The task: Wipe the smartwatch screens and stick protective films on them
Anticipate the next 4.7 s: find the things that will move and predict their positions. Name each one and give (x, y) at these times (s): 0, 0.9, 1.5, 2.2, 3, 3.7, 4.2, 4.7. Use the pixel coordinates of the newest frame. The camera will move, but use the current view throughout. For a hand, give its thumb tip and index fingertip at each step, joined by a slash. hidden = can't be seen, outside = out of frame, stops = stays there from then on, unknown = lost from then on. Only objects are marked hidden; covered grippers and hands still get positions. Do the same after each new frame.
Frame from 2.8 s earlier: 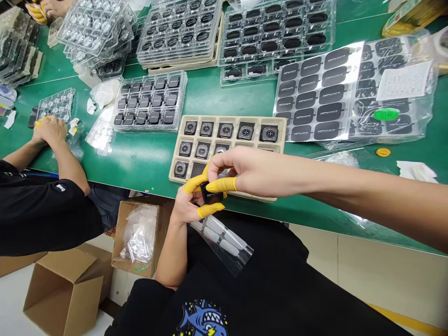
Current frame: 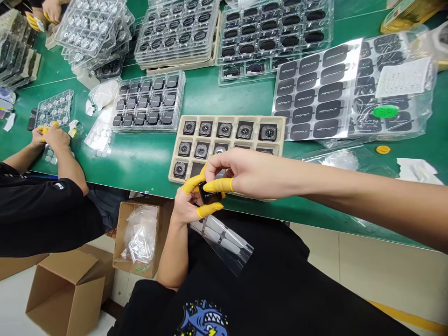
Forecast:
clear backing sheet of protective films: (225, 243) (224, 243) (228, 248) (224, 265) (217, 271) (216, 269) (220, 271) (215, 265)
left hand: (217, 210)/(207, 178) (216, 208)/(206, 177) (226, 220)/(217, 190) (211, 194)/(209, 190) (214, 195)/(212, 207) (212, 196)/(211, 206) (216, 195)/(206, 208) (203, 190)/(205, 201)
right hand: (207, 187)/(212, 190) (207, 182)/(211, 173) (199, 203)/(201, 199) (205, 177)/(213, 193) (216, 186)/(226, 193) (205, 192)/(213, 188) (206, 180)/(219, 190) (213, 188)/(217, 188)

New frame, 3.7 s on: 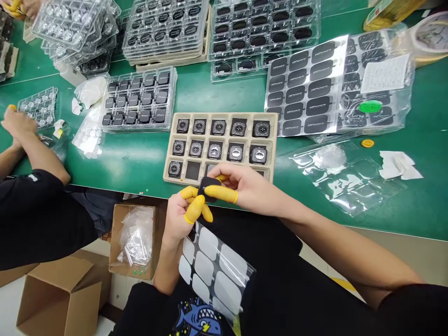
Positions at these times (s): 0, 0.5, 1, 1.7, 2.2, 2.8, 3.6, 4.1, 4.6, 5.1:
black smartwatch body: (209, 188) (211, 188) (209, 186) (193, 173) hidden hidden (192, 169) stops
black smartwatch body: (174, 169) (174, 169) (174, 169) (174, 169) (172, 167) (187, 171) (216, 188) (215, 192) (202, 179) (205, 176)
clear backing sheet of protective films: (216, 271) (220, 272) (214, 266) (173, 226) (178, 221) (193, 224) (220, 233) (215, 233) (215, 213) (219, 213)
white wiping cloth: (399, 165) (399, 165) (399, 165) (399, 165) (399, 165) (399, 165) (399, 165) (399, 165) (399, 165) (423, 148)
black protective film with logo: (209, 187) (211, 188) (209, 186) (193, 173) hidden hidden (192, 169) stops
left hand: (208, 196)/(207, 206) (213, 194)/(202, 208) (200, 190)/(202, 201) (142, 196)/(148, 193) (159, 194)/(159, 190) (193, 181)/(188, 182) (229, 203)/(217, 175) (233, 208)/(220, 183) (210, 191)/(189, 168) (214, 186)/(192, 162)
right hand: (201, 193)/(209, 188) (202, 180)/(215, 189) (209, 188)/(213, 187) (198, 171)/(193, 169) (174, 169)/(171, 165) (181, 180)/(183, 170) (220, 188)/(218, 178) (224, 187)/(226, 193) (347, 143)/(350, 153) (386, 143)/(407, 137)

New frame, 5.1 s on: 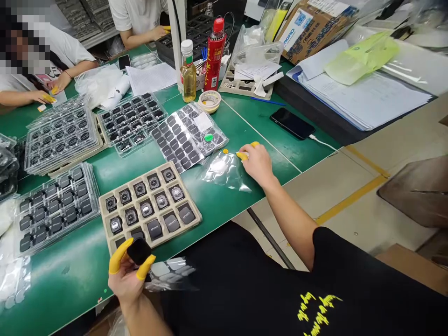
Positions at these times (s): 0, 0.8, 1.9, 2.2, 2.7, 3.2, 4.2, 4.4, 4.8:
black smartwatch body: (139, 251) (159, 254) (157, 258) (169, 250) (152, 263) (157, 260) (152, 267) (154, 266) (148, 273)
clear backing sheet of protective films: (170, 274) (182, 290) (179, 294) (198, 289) (178, 305) (181, 298) (175, 314) (179, 312) (172, 320)
white wiping cloth: (246, 151) (146, 254) (161, 265) (155, 266) (152, 241) (140, 259) (153, 240) (142, 266) (161, 245)
left hand: (153, 253)/(128, 241) (173, 273)/(155, 241) (130, 260)/(125, 259) outside (169, 279)/(151, 249) (170, 279)/(150, 250) (163, 293)/(148, 253) (167, 290)/(148, 251) (161, 300)/(144, 258)
right hand: (236, 153)/(240, 146) (151, 247)/(146, 254) (167, 250)/(166, 260) (161, 259)/(157, 267) (163, 232)/(159, 242) (150, 247)/(154, 250) (161, 233)/(156, 239) (152, 258)/(147, 265) (167, 238)/(163, 247)

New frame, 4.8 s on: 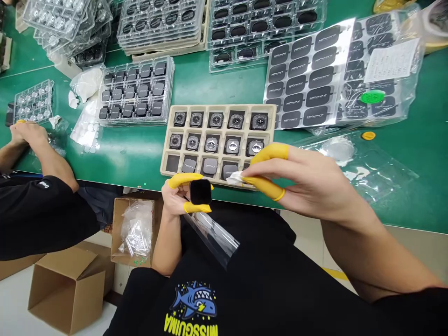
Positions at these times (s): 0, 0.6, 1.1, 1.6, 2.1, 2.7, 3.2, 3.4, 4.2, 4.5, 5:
clear backing sheet of protective films: (213, 238) (220, 238) (219, 238) (214, 237) (220, 233) (217, 241) stops
white wiping cloth: (237, 176) (206, 195) (219, 197) (233, 189) (202, 197) (236, 172) (219, 166) (226, 168) (226, 173) (225, 176) (221, 179)
left hand: (208, 218)/(200, 178) (214, 222)/(204, 178) (215, 221)/(206, 178) (210, 220)/(198, 179) (220, 217)/(207, 190) (212, 219)/(204, 180) (210, 216)/(199, 178) (211, 217)/(201, 178) (211, 220)/(202, 181) stops
right hand: (247, 175)/(237, 180) (218, 194)/(207, 198) (230, 198)/(220, 197) (247, 187)/(234, 190) (213, 194)/(211, 200) (242, 175)/(236, 178) (228, 165)/(222, 167) (235, 169)/(228, 171) (235, 175)/(227, 180) (234, 175)/(223, 178) (232, 179)/(218, 179)

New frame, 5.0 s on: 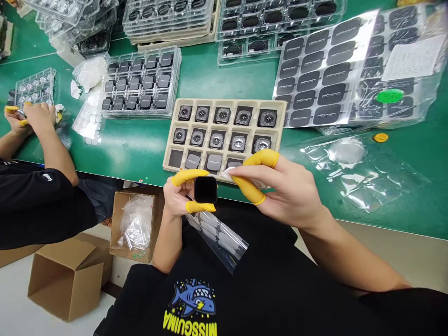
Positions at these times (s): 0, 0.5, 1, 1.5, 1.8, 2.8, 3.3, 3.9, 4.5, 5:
black smartwatch body: (205, 189) (205, 190) (206, 189) (200, 188) (203, 189) (198, 167) (182, 163) (192, 163) (188, 162) (203, 177)
clear backing sheet of protective films: (219, 240) (220, 239) (221, 237) (215, 238) (217, 237) (222, 201) (220, 182) (226, 209) (217, 208) (206, 218)
white wiping cloth: (227, 175) (222, 179) (219, 185) (230, 189) (226, 189) (443, 172) (443, 172) (443, 172) (443, 172) hidden
black protective film with logo: hidden hidden hidden hidden hidden hidden hidden (206, 195) (209, 184) (248, 152)
left hand: (214, 217)/(207, 174) (214, 221)/(204, 175) (215, 217)/(204, 175) (210, 213)/(200, 174) (213, 214)/(203, 176) (216, 182)/(191, 156) (199, 169)/(178, 153) (211, 171)/(190, 160) (207, 170)/(183, 153) (217, 196)/(199, 163)
right hand: (238, 175)/(223, 174) (234, 181)/(218, 180) (231, 187)/(214, 187) (242, 192)/(225, 193) (238, 190)/(222, 191) unknown

